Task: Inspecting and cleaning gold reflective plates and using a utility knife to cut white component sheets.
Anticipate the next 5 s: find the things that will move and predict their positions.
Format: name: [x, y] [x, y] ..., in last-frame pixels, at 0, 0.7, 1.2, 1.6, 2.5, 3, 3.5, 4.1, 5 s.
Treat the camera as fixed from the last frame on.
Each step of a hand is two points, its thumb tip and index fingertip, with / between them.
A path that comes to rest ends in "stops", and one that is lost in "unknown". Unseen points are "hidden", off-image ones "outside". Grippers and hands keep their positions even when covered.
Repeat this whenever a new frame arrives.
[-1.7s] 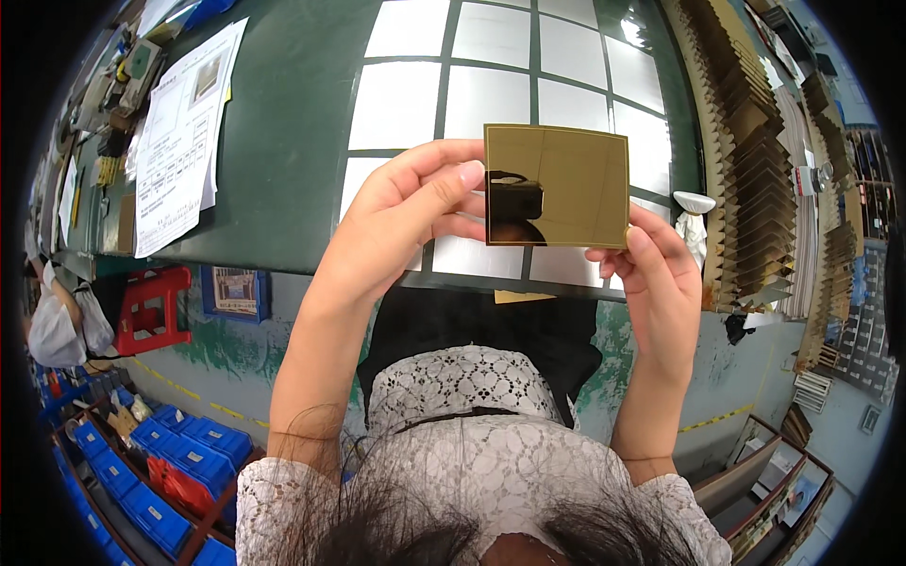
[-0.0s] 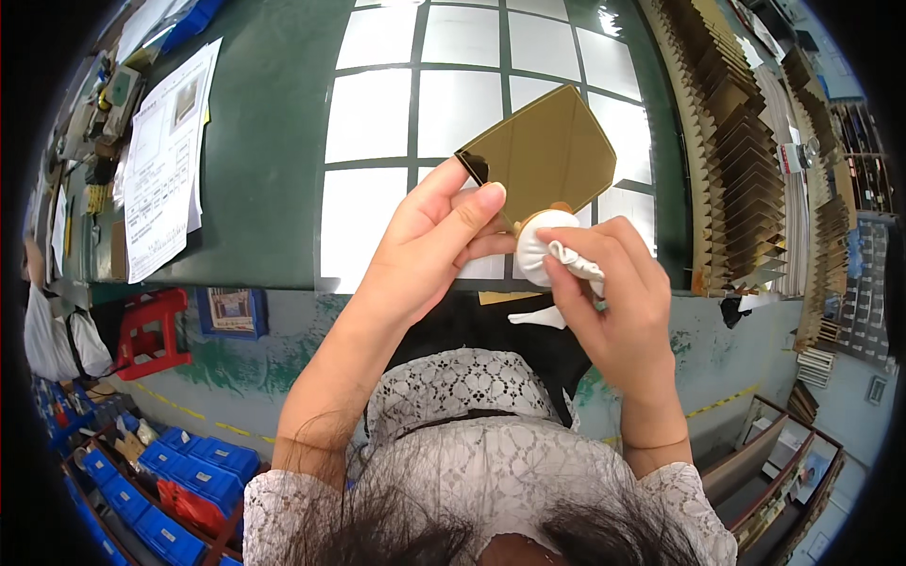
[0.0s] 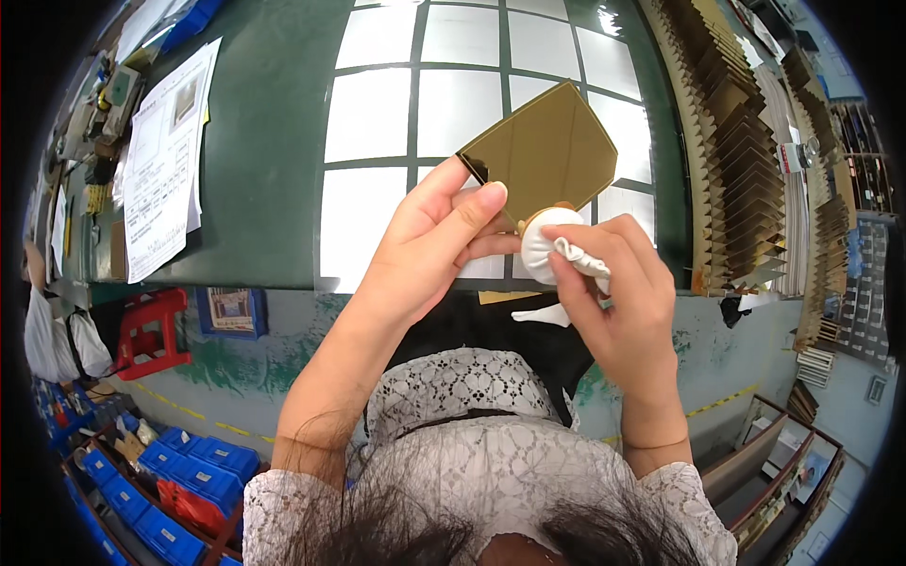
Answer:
gold reflective plate: [539, 158] [553, 159] [544, 162] [540, 174] [542, 200] [542, 210] [531, 274] [560, 258] [524, 210]
white cloth wiping pad: [561, 249] [594, 235] [606, 226] [637, 209] [658, 261] [690, 232] [521, 208] [622, 197] [674, 225]
left hand: [495, 182]/[514, 157] [501, 183]/[520, 156] [500, 190]/[516, 152] [494, 199]/[514, 159] [461, 215]/[497, 181] [477, 218]/[508, 193] [514, 261]/[538, 228] [504, 256]/[528, 229] [435, 197]/[477, 176]
right hand: [557, 266]/[563, 237] [594, 242]/[602, 220] [612, 232]/[617, 211] [644, 208]/[648, 190] [659, 232]/[652, 229] [691, 208]/[693, 201] [531, 216]/[525, 185] [624, 188]/[631, 168] [687, 235]/[692, 216]

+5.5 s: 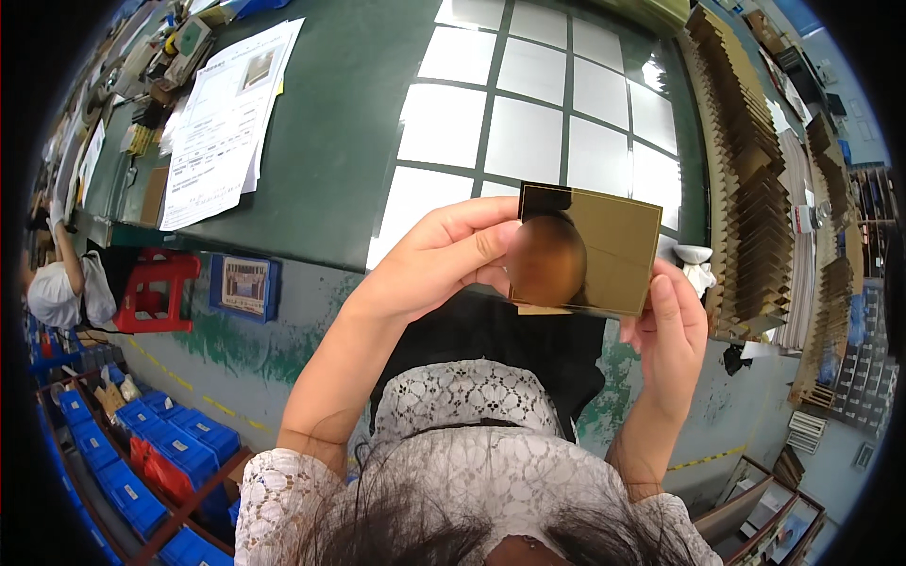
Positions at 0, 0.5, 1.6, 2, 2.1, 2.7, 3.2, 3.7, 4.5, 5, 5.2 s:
gold reflective plate: [585, 250] [579, 285] [587, 186] [597, 177] [600, 187] [575, 214] [545, 223] [571, 277] [551, 250] [561, 227] [572, 240]
white cloth wiping pad: [694, 266] [694, 266] [694, 266] [694, 266] [694, 266] [694, 266] [689, 270] [641, 217] [688, 242] [705, 253] [709, 248]
left hand: [517, 225]/[551, 216] [446, 205]/[464, 221] [496, 162]/[513, 171] [525, 201]/[539, 163] [526, 211]/[540, 168] [558, 310]/[545, 147] [471, 142]/[597, 201] [552, 191]/[612, 248] [499, 171]/[601, 234] [563, 294]/[565, 151] [572, 323]/[571, 152]
right hand: [664, 279]/[637, 256] [653, 320]/[629, 293] [652, 215]/[629, 202] [658, 216]/[639, 201] [661, 224]/[641, 210] [637, 254]/[615, 236] [684, 271]/[697, 267] [629, 235]/[643, 208] [686, 251]/[691, 237] [711, 272]/[710, 253] [659, 279]/[628, 254]

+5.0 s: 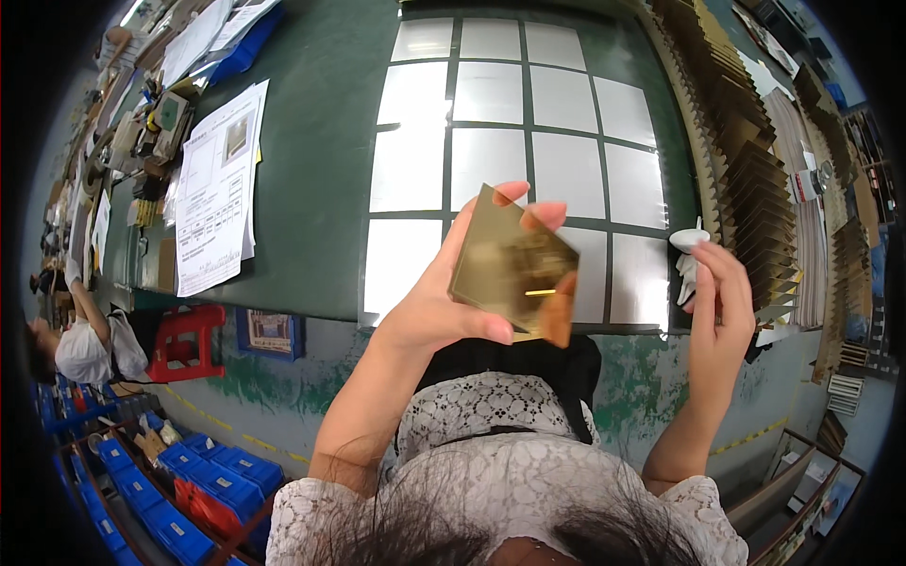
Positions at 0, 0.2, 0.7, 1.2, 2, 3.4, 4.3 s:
gold reflective plate: [515, 265] [538, 269] [548, 269] [597, 244] [556, 252] [556, 249] [549, 250]
left hand: [509, 340]/[522, 177] [532, 358]/[522, 181] [509, 327]/[510, 216] [377, 216]/[401, 238] [471, 262]/[484, 237] [474, 258]/[490, 230] [467, 251]/[483, 225]
right hand: [702, 271]/[699, 249] [640, 291]/[607, 267] [627, 283]/[606, 251] [670, 272]/[655, 236] [636, 265]/[618, 233] [640, 256]/[615, 223] [634, 257]/[606, 226]

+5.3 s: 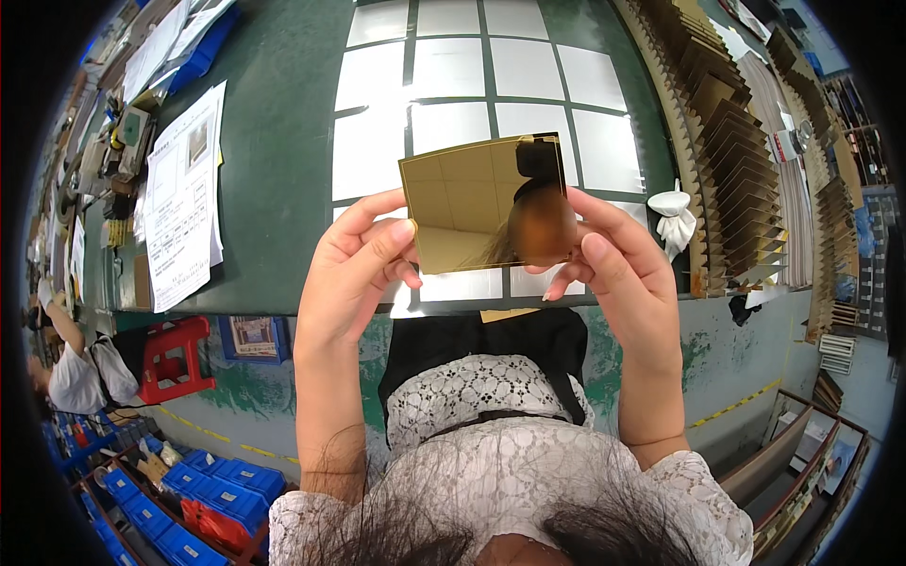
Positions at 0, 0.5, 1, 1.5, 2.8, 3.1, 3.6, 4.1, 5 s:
gold reflective plate: [486, 204] [489, 203] [521, 271] [524, 274] [475, 218] [484, 230] [493, 239] [485, 234] [505, 231]
left hand: [401, 223]/[413, 192] [406, 236]/[418, 203] [498, 345]/[508, 283] [504, 349]/[515, 284] [386, 234]/[415, 199] [391, 239]/[422, 206] [404, 242]/[434, 210] [394, 234]/[424, 204] [405, 214]/[435, 202]
right hand: [598, 238]/[564, 188] [601, 230]/[566, 185] [609, 222]/[570, 217] [607, 215]/[569, 213] [582, 253]/[554, 246] [598, 227]/[564, 226] [579, 233]/[566, 237] [581, 278]/[559, 210] [592, 251]/[576, 219]

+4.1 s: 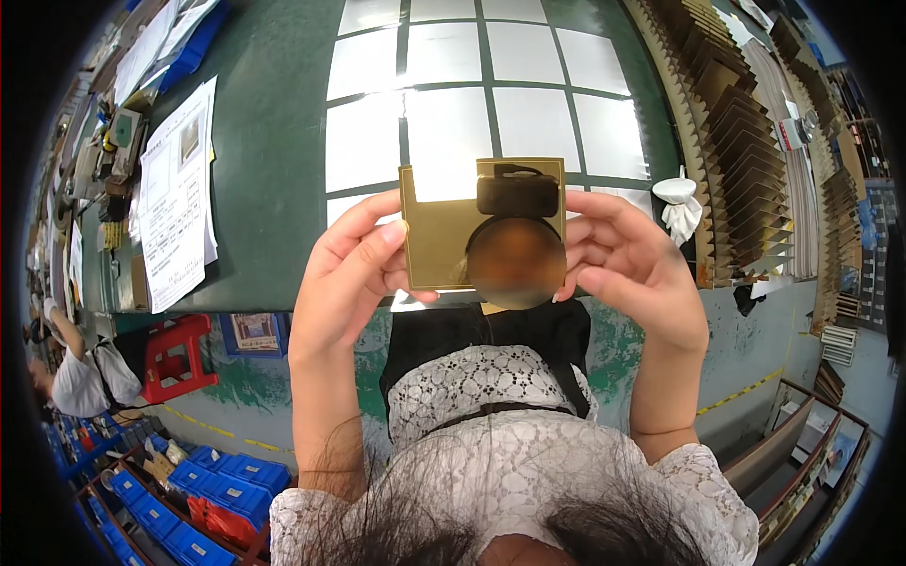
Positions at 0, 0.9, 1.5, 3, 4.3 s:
gold reflective plate: [484, 224] [506, 220] [556, 175] [737, 98] hidden
left hand: [389, 225]/[421, 193] [400, 204]/[432, 190] [454, 136]/[484, 142] [729, 80]/[726, 88] [635, 14]/[631, 27]
right hand: [586, 270]/[562, 197] [597, 241]/[579, 206] [649, 220]/[632, 186] [638, 276]/[657, 253] [678, 246]/[684, 223]

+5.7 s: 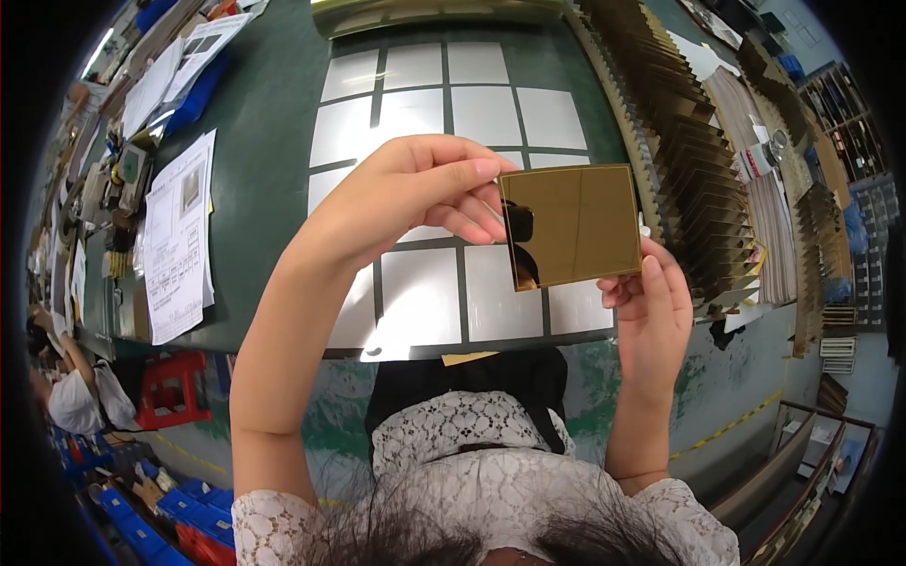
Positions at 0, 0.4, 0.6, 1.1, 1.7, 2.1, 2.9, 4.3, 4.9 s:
gold reflective plate: [571, 226] [560, 219] [563, 220] [554, 224] [552, 221] [567, 257] [544, 279] [545, 267] [547, 261]
left hand: [490, 161]/[510, 176] [481, 159]/[501, 172] [481, 158]/[501, 173] [475, 162]/[495, 177] [472, 161]/[492, 173] [476, 261]/[488, 256] unknown
right hand: [657, 262]/[632, 236] [652, 255]/[625, 229] [653, 256]/[625, 229] [646, 261]/[621, 233] [640, 265]/[621, 237] [649, 242]/[636, 214] [628, 239]/[615, 210] [615, 237]/[610, 203] [617, 235]/[612, 199]

